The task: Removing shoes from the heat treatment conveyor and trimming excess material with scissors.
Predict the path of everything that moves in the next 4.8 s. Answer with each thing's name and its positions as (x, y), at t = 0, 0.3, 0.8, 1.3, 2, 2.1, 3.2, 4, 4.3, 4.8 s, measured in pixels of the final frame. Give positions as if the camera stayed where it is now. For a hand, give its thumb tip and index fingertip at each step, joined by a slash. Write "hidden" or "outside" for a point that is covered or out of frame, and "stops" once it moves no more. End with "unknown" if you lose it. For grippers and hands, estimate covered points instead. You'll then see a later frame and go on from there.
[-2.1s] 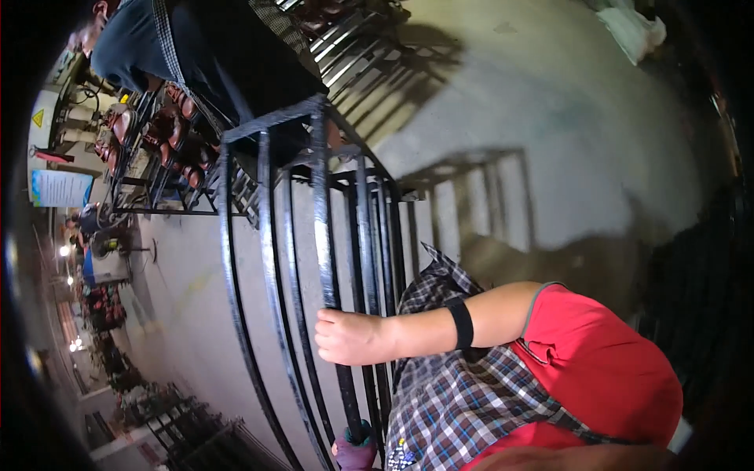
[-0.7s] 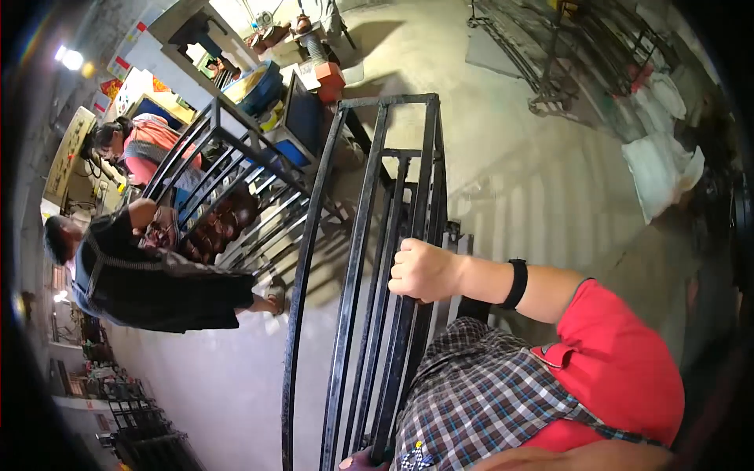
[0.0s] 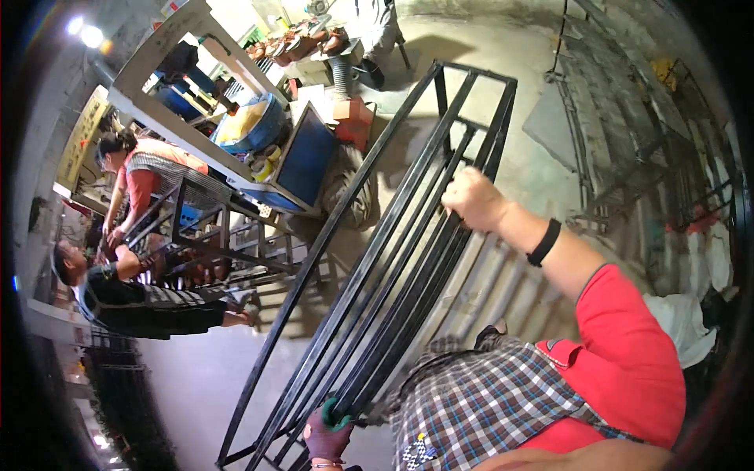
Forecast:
black metal shoe rack: (383, 265) (456, 108) (495, 19) outside (528, 3) (527, 6) (549, 1) (549, 1) (591, 48) (568, 26)
brown leather shoe: hidden (336, 34) (336, 34) (336, 34) (336, 34) (336, 34) outside outside outside (476, 1)
left hand: (351, 418)/(335, 404) (401, 307)/(386, 312) (516, 52)/(503, 48) outside (512, 5)/(505, 5) (512, 7)/(505, 7) outside outside (594, 12)/(605, 14) (565, 0)/(577, 5)
right hand: (454, 208)/(455, 208) (509, 64)/(508, 63) outside outside (560, 3)/(560, 2) (564, 6)/(563, 5) outside outside outside outside/(462, 1)

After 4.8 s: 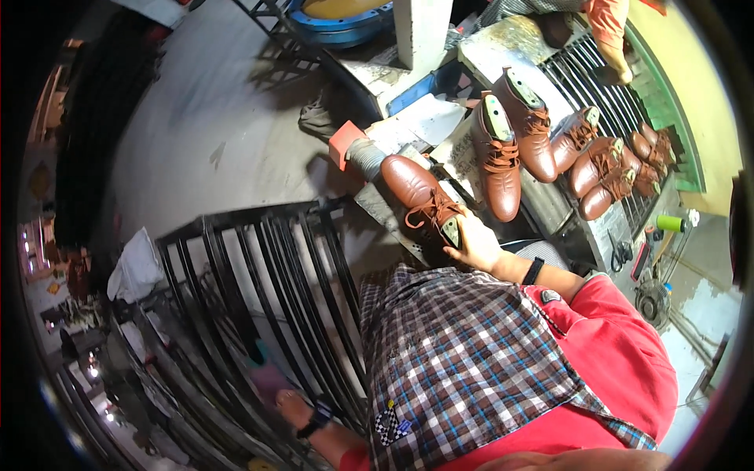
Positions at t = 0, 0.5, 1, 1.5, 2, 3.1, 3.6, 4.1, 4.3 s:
black metal shoe rack: (273, 309) (305, 320) (288, 284) (336, 197) (336, 197) (336, 197) hidden hidden hidden
brown leather shoe: (422, 203) (415, 203) (187, 239) (193, 203) hidden hidden hidden hidden hidden
brown leather shoe: (643, 179) (643, 179) (643, 179) (643, 179) (623, 158) (636, 191) (646, 192) (637, 197) (655, 197)
black-handled scissors: (619, 251) (619, 251) (619, 251) (619, 251) (619, 251) (619, 251) (619, 251) (608, 227) (610, 224)
left hand: (262, 337)/(247, 349) (278, 301)/(262, 307) (278, 291)/(257, 292) (265, 252)/(232, 251) (551, 173)/(557, 148) (590, 218)/(599, 199) (619, 197)/(631, 184) (609, 168)/(616, 171) (620, 181)/(620, 171)
right hand: (452, 250)/(460, 215) (465, 223)/(449, 174) (231, 233)/(199, 203) (551, 202)/(553, 181) (621, 194)/(637, 175) (617, 206)/(640, 206) (607, 219)/(630, 220) (581, 249)/(591, 238) (587, 244)/(590, 235)

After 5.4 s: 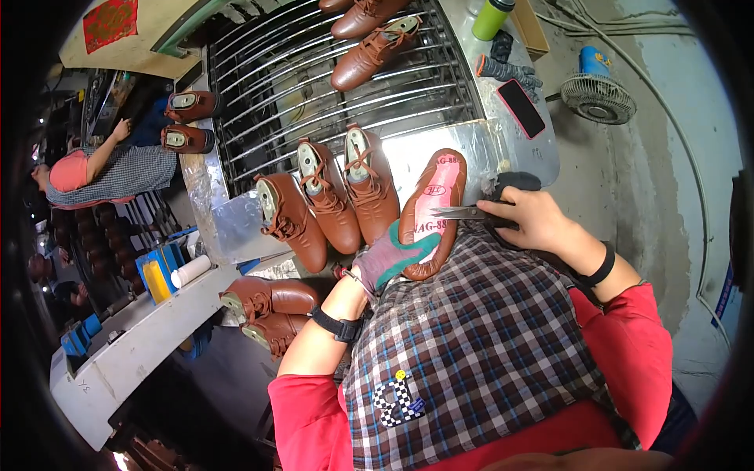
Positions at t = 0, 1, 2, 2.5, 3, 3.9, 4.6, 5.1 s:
brown leather shoe: (431, 214) (436, 218) (436, 212) (430, 213) (422, 207) (303, 393) (291, 435) (288, 457)
brown leather shoe: (277, 333) (277, 333) (277, 333) (277, 333) (277, 333) (277, 333) (277, 333) (315, 292)
black-handled scissors: (481, 210) (481, 221) (474, 225) (473, 233) (492, 181) (284, 321) (342, 356) (392, 260)
left hand: (438, 242)/(436, 227) (442, 251)/(437, 226) (441, 247)/(434, 228) (437, 248)/(432, 232) (431, 259)/(411, 217) (371, 387)/(334, 355) (280, 449)/(284, 446) (324, 267)/(291, 292)
right hand: (504, 232)/(484, 205) (517, 227)/(491, 213) (495, 245)/(476, 219) (498, 250)/(473, 227) (496, 163)/(484, 169) (300, 303)/(278, 272) (379, 331)/(354, 307) (428, 247)/(410, 224)

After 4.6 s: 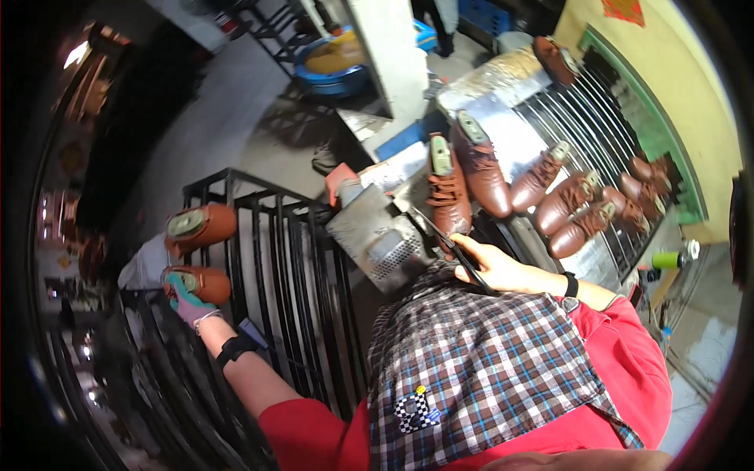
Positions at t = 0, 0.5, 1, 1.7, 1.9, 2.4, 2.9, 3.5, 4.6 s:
brown leather shoe: (447, 188) (449, 190) (443, 257) (204, 376) (204, 376) (222, 389) stops
brown leather shoe: (481, 165) (481, 165) (481, 165) (481, 165) (481, 165) (485, 158) (466, 185) (200, 370) hidden
black-handled scissors: (457, 253) (531, 239) (542, 232) (483, 247) (473, 250) (534, 241) (562, 233) (500, 238) (518, 233)
left hand: (170, 283)/(172, 285) (435, 193)/(382, 179) (443, 245)/(402, 221) (208, 377)/(207, 359) (199, 379)/(193, 368) (460, 173)/(406, 156) (446, 193)/(413, 173) (218, 358)/(208, 329) (233, 236)/(205, 219)
right hand: (454, 276)/(447, 239) (530, 259)/(525, 235) (543, 246)/(535, 238) (483, 266)/(479, 245) (474, 270)/(471, 249) (532, 264)/(534, 238) (560, 246)/(558, 233) (504, 258)/(499, 237) (508, 243)/(516, 228)

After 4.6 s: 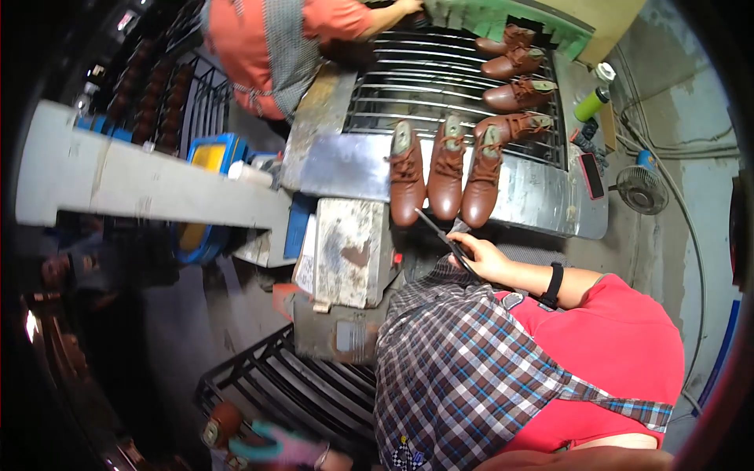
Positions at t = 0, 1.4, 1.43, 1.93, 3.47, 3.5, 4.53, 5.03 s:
brown leather shoe: (514, 127) (475, 114) (467, 131) (403, 251) (384, 310) (382, 311) (343, 362) (294, 408)
black-handled scissors: (452, 244) (541, 157) (535, 170) (473, 237) (435, 215) (438, 212) (393, 268) (455, 225)
left hand: (263, 422)/(240, 429) (425, 113)/(449, 100) (417, 129)/(441, 114) (415, 263)/(420, 240) (368, 283)/(380, 259) (351, 286)/(361, 261) (342, 352)/(340, 326) (276, 412)/(284, 405)
right hand: (450, 262)/(449, 239) (551, 188)/(547, 149) (549, 195)/(541, 155) (513, 231)/(479, 223) (448, 231)/(429, 223) (446, 222)/(430, 223) (408, 289)/(377, 256) (464, 244)/(450, 213)

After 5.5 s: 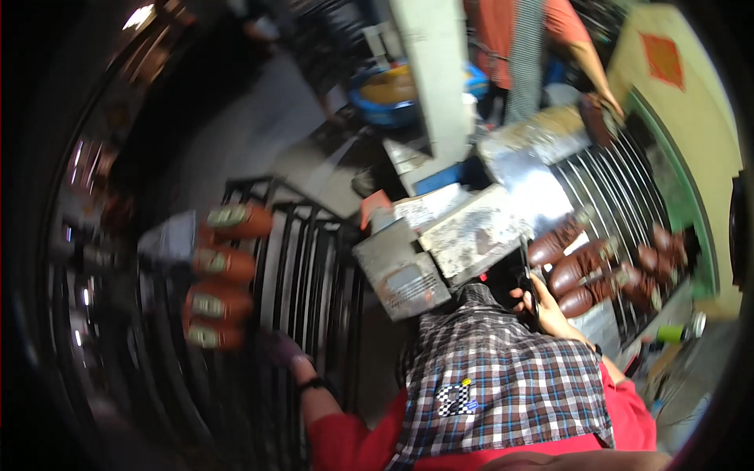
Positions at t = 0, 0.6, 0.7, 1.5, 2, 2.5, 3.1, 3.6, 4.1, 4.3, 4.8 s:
brown leather shoe: (639, 286) (639, 286) (572, 178) (542, 185) (481, 240) (463, 267) (458, 270) (460, 265) (451, 261) (442, 259) (480, 254)
black-handled scissors: (528, 286) (569, 287) (576, 305) (598, 264) (536, 265) (510, 292) (505, 288) (493, 296) (474, 291) (492, 238) hidden
left hand: (274, 328)/(259, 335) (560, 214)/(547, 167) (564, 204)/(552, 156) (525, 160)/(547, 158) (490, 251)/(500, 243) (457, 293)/(474, 284) (447, 304)/(457, 298) (460, 297)/(472, 298) (451, 292)/(465, 283) (409, 265)/(427, 248) (443, 307)/(402, 256)
right hand: (524, 295)/(525, 274) (556, 300)/(572, 278) (563, 311)/(581, 294) (588, 282)/(605, 250) (565, 283)/(551, 257) (548, 294)/(521, 284) (524, 303)/(502, 285) (530, 293)/(497, 286) (488, 299)/(468, 272) (495, 239)/(478, 242) (478, 239)/(461, 256)

